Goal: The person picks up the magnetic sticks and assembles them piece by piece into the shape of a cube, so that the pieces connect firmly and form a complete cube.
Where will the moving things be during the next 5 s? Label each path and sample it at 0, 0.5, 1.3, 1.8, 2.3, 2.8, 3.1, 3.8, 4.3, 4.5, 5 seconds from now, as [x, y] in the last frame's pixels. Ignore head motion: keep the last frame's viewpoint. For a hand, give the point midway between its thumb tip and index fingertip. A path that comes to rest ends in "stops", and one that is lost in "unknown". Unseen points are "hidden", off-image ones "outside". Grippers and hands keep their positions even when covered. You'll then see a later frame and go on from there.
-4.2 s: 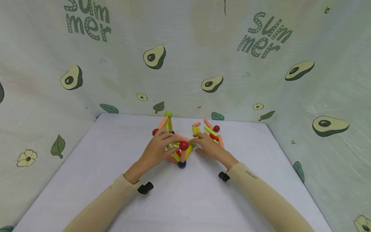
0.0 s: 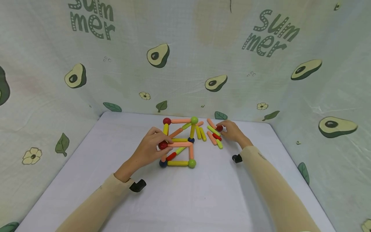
red magnetic ball: [220, 128] [221, 128] [195, 145] [194, 145] [196, 142] stops
long green magnetic stick: [213, 130] [213, 130] [213, 130] [213, 130] [213, 130] [212, 130] [213, 130] [207, 142] [199, 152] [196, 153] [194, 155]
left hand: [171, 148] [172, 148] [172, 147] [190, 147] stops
right hand: [221, 130] [221, 131] [197, 148] [197, 147] [216, 135] [217, 130] [217, 131] [209, 147] [201, 157] [198, 157] [193, 157]

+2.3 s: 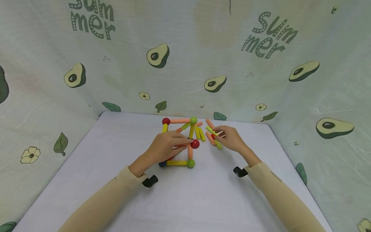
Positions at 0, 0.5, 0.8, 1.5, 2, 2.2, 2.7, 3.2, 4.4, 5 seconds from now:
long green magnetic stick: [212, 130] [212, 130] [212, 131] [206, 142] [199, 152] [196, 153] [193, 155] [194, 151] [195, 146] [195, 146]
left hand: [190, 147] [191, 147] [190, 147] [189, 147] [190, 147] [189, 147] [190, 148] [175, 143] [171, 147] [171, 147]
right hand: [215, 135] [216, 131] [216, 132] [208, 147] [200, 157] [197, 157] [193, 157] [194, 152] [210, 138] [212, 148]

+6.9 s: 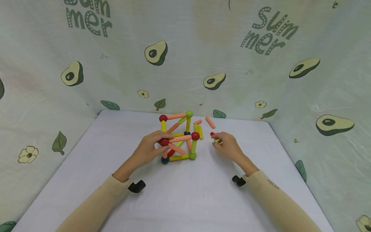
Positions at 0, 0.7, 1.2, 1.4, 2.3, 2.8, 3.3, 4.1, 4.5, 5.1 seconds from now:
red magnetic ball: [195, 136] [195, 136] [195, 136] [195, 136] [195, 136] [195, 136] [195, 136] [180, 144] [181, 144] [169, 145]
long green magnetic stick: [194, 146] [194, 146] [194, 146] [194, 146] [194, 146] [194, 146] [190, 149] [162, 154] stops
short green magnetic stick: [219, 142] [208, 147] [191, 155] [189, 155] [186, 152] [185, 152] [185, 152] hidden hidden hidden
left hand: [172, 144] [172, 144] [172, 145] [172, 144] [172, 145] [172, 145] [167, 139] [179, 146] [179, 147] [171, 147]
right hand: [214, 142] [209, 149] [190, 158] [189, 158] [187, 156] [196, 150] [190, 153] [193, 147] [192, 137] [194, 150]

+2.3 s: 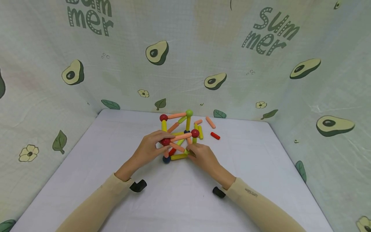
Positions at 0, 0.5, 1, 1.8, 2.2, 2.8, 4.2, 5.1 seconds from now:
red magnetic ball: [195, 133] [195, 133] [195, 133] [182, 143] [182, 144] [170, 145] [163, 141] [163, 141]
long green magnetic stick: [195, 140] [195, 140] [191, 149] [162, 153] stops
long yellow magnetic stick: [201, 132] [201, 132] [201, 132] [201, 132] hidden hidden [206, 138] [197, 131]
left hand: [173, 145] [173, 144] [168, 139] [180, 146] [179, 147] [172, 146] [167, 144] [168, 144]
right hand: [187, 155] [196, 150] [190, 153] [193, 146] [192, 137] [194, 150] [211, 140] [201, 133]

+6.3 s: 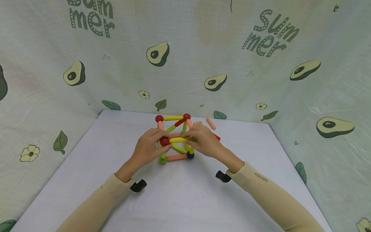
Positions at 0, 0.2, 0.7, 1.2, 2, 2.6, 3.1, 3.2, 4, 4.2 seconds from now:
long pink magnetic stick: [211, 123] [211, 123] [211, 123] [211, 123] [211, 123] [210, 122] [214, 127] [215, 126] [199, 150] [187, 154]
right hand: [184, 142] [185, 142] [187, 141] [189, 137] [217, 129] [213, 124] [219, 130] [219, 129] [196, 155] [185, 157]

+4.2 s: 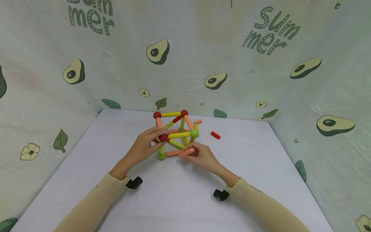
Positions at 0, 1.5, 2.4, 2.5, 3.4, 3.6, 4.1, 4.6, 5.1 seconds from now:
long pink magnetic stick: [186, 153] [172, 151] stops
short red magnetic stick: [216, 135] [216, 135] [216, 135] [216, 135] [214, 134] [214, 135] [210, 140] [198, 148] [186, 149]
left hand: [167, 140] [166, 144] [177, 153] stops
right hand: [185, 156] [177, 152] [178, 153] [179, 153] [217, 135] [217, 137] [213, 143] [200, 151] [187, 153]

